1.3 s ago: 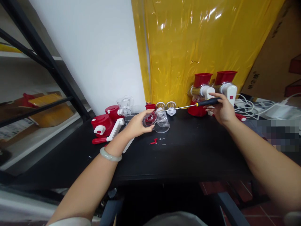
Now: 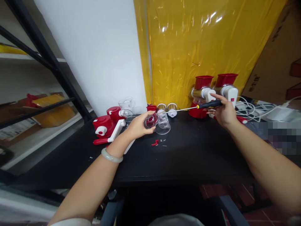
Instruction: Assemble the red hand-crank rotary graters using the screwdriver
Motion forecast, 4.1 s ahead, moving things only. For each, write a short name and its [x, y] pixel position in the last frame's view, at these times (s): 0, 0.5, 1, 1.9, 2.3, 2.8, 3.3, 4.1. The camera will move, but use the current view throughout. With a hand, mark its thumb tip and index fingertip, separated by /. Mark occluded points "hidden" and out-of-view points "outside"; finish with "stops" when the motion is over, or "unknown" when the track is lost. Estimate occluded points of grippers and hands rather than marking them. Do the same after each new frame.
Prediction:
black and yellow screwdriver: [197, 107] [197, 107] [197, 106] [197, 107] [197, 107] [199, 109] [200, 112] [187, 112]
left hand: [154, 127]/[156, 112] [154, 128]/[156, 112] [154, 128]/[156, 112] [154, 128]/[156, 113] [154, 128]/[156, 113] [154, 128]/[156, 113] [155, 129]/[158, 114] [149, 123]/[151, 111]

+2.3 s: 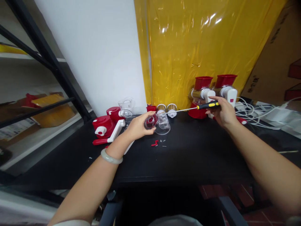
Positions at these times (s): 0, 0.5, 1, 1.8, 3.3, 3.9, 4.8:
black and yellow screwdriver: [197, 107] [199, 110] [200, 113] [187, 112] [192, 125] stops
left hand: [154, 129]/[156, 113] [155, 129]/[156, 113] [155, 129]/[158, 115] [149, 123]/[151, 112] stops

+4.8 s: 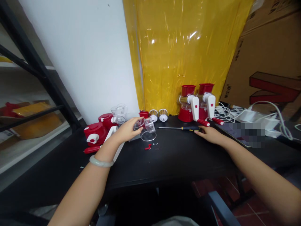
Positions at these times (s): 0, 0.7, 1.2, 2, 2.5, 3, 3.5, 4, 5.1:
black and yellow screwdriver: [182, 128] [179, 128] [182, 121] [186, 109] [185, 109] [182, 110] [182, 113] stops
left hand: [143, 129]/[144, 119] [145, 131]/[145, 119] [146, 132]/[141, 114] [149, 133]/[146, 115] [149, 133]/[146, 116] [148, 134]/[145, 116] [148, 135]/[145, 118] [148, 136]/[146, 118] [148, 133]/[146, 116]
right hand: [195, 132]/[198, 132] [185, 130]/[187, 129] unknown

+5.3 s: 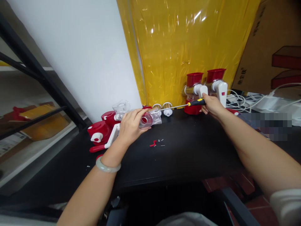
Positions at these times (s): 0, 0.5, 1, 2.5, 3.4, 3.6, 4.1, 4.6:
black and yellow screwdriver: [187, 105] [187, 106] [186, 105] [178, 121] hidden hidden [177, 121] [177, 121]
clear plastic grater housing: [150, 118] [149, 116] [145, 113] [150, 117] [161, 117] [167, 108] [169, 108] [176, 98]
red grater base with white knob: [99, 133] [99, 133] [99, 133] [99, 133] [99, 133] [100, 136] [77, 118] [160, 124]
left hand: [149, 126]/[147, 110] [145, 121]/[147, 109] [140, 120]/[143, 107] [149, 125]/[144, 110] [128, 121]/[120, 106] [107, 128]/[87, 118] [94, 121]/[64, 112] [164, 127]/[156, 113]
right hand: [201, 93]/[205, 104] [198, 96]/[203, 104] [200, 94]/[203, 101] [188, 125]/[187, 120] [170, 114]/[166, 110] [173, 109]/[174, 104] [174, 107]/[176, 101] [183, 100]/[182, 94]

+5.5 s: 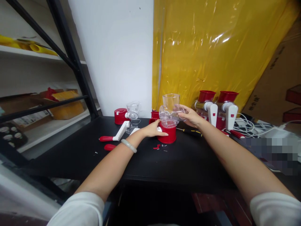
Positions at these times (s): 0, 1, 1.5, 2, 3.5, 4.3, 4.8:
clear plastic grater housing: [170, 110] [170, 112] [172, 113] [170, 116] [170, 117] [172, 111] [171, 111]
left hand: [167, 136]/[166, 120] [171, 129]/[167, 118] [170, 129]/[167, 118] [171, 131]/[166, 117] [170, 130]/[163, 116] [169, 129]/[162, 117] [170, 132]/[161, 108]
right hand: [177, 114]/[175, 106] [171, 103]/[166, 91] [166, 107]/[163, 96] unknown

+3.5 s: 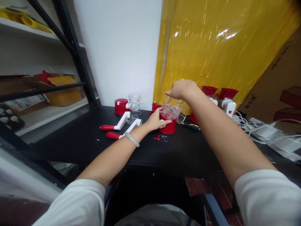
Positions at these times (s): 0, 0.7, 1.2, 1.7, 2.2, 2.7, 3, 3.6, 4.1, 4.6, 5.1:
clear plastic grater housing: [172, 109] [174, 104] [174, 103] [173, 104] [173, 103] stops
steel grater drum with white ends: hidden hidden hidden [188, 105] [192, 106] [185, 108] [183, 107] [179, 107] stops
left hand: [171, 122]/[164, 108] [170, 121]/[163, 109] [171, 123]/[164, 100] [168, 118]/[161, 99] [168, 119]/[161, 101] [168, 119]/[163, 103] [169, 119]/[163, 103] [169, 120]/[164, 103] [169, 120]/[167, 100] stops
right hand: [162, 94]/[171, 90] [182, 82]/[179, 84] unknown

